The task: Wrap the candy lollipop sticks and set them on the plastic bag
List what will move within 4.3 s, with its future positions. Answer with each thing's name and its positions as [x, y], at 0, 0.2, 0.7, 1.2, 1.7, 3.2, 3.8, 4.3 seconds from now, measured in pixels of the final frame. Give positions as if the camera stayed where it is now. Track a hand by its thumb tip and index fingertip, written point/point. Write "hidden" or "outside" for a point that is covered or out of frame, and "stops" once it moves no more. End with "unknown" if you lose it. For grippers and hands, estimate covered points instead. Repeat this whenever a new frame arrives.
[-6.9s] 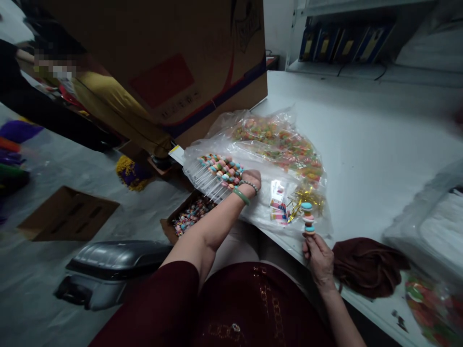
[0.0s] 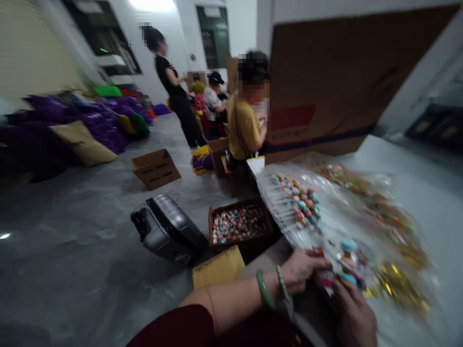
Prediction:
pastel macaron candy lollipop stick: hidden [337, 259] [343, 275] [346, 276] [346, 273] [343, 269] [337, 265] [346, 267]
clear printed candy wrapper: [323, 271] [315, 259] [320, 280] [320, 277] [322, 282] [321, 281] [314, 265] [319, 275]
left hand: [337, 265]/[333, 259] [330, 261]/[325, 255] [341, 286]/[332, 273] [332, 274]/[323, 277] [328, 268]/[325, 274] [328, 270]/[321, 279] [331, 276]/[323, 278] [334, 291]/[327, 289]

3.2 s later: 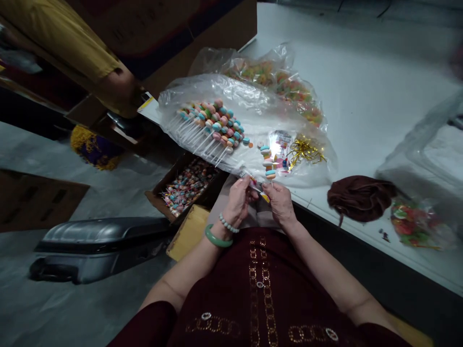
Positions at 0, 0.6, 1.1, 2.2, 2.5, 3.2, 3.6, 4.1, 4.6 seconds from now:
pastel macaron candy lollipop stick: [268, 164] [264, 165] [271, 161] [263, 162] [267, 156] [264, 158] [259, 163] [263, 161] [267, 173]
clear printed candy wrapper: [255, 186] [247, 178] [254, 183] [250, 181] [253, 181] [252, 176] [246, 178] [246, 179] [233, 173]
left hand: [255, 174]/[256, 184] [259, 178]/[257, 182] [267, 186]/[264, 187] [261, 181]/[260, 183] [261, 179]/[260, 180] [262, 179]/[261, 179] [261, 179]/[255, 179] [260, 179]/[256, 181] [240, 169]/[239, 173]
right hand: [262, 183]/[262, 192] [261, 185]/[262, 192] [266, 181]/[270, 192] [262, 183]/[265, 189] [263, 177]/[268, 187] [259, 182]/[260, 187] [258, 181]/[259, 190] [259, 180]/[262, 190] [275, 190]/[270, 193]

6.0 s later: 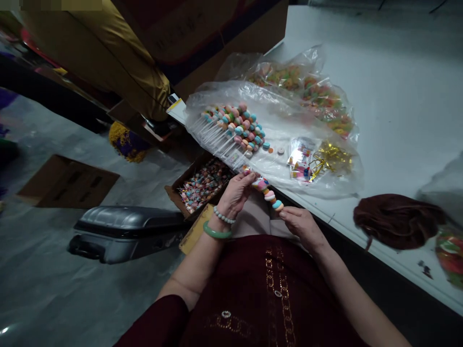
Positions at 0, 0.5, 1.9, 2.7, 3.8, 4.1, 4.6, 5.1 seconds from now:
clear printed candy wrapper: [250, 174] [250, 171] [257, 180] [265, 186] stops
left hand: [258, 175]/[258, 175] [266, 181]/[263, 179] [264, 181]/[268, 185] [270, 182]/[269, 188] [282, 194]/[280, 193] [276, 187]/[274, 190] [277, 189]/[276, 194] [276, 184]/[277, 194]
right hand: [280, 211]/[274, 214] [283, 209]/[280, 212] [276, 206]/[276, 214] [281, 195]/[278, 199] [279, 195]/[283, 199] [277, 198]/[280, 195] [281, 196]/[280, 200] [280, 199]/[279, 193]

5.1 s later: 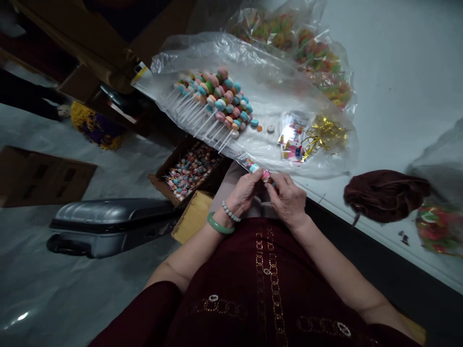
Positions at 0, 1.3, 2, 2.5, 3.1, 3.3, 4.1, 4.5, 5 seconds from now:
pastel macaron candy lollipop stick: [264, 175] [253, 172] [253, 170] [252, 171] [253, 172] [254, 171] [256, 169] stops
clear printed candy wrapper: [253, 168] [243, 161] [241, 161] [240, 159] [241, 162] [243, 162] [248, 159] [247, 160] [252, 161]
left hand: [265, 168]/[266, 178] [250, 163]/[256, 167] [248, 161]/[254, 170] [248, 160]/[251, 165] [247, 161]/[254, 170] [252, 163]/[258, 173] [264, 167]/[258, 166] [251, 157]/[259, 163] [263, 163]/[267, 168]
right hand: [269, 183]/[268, 176] [270, 186]/[268, 189] [273, 184]/[269, 187] [271, 187]/[266, 187] [271, 185]/[267, 186] [270, 187]/[266, 188] [267, 188]/[262, 189] [269, 183]/[265, 184] [264, 181]/[264, 188]

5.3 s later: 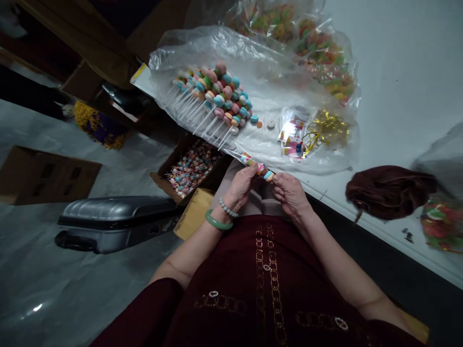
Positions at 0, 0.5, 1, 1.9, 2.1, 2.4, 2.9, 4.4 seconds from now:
left hand: [260, 162]/[266, 170] [257, 164]/[260, 178] [261, 173]/[259, 178] [257, 162]/[262, 164] [256, 161]/[259, 163] [248, 156]/[249, 157] [253, 158]/[255, 160] [258, 163]/[258, 165]
right hand: [272, 176]/[273, 181] [273, 175]/[272, 181] [270, 178]/[268, 183] [264, 182]/[263, 187] [268, 181]/[266, 187] [267, 183]/[266, 189] [261, 182]/[263, 185] [269, 180]/[268, 183]

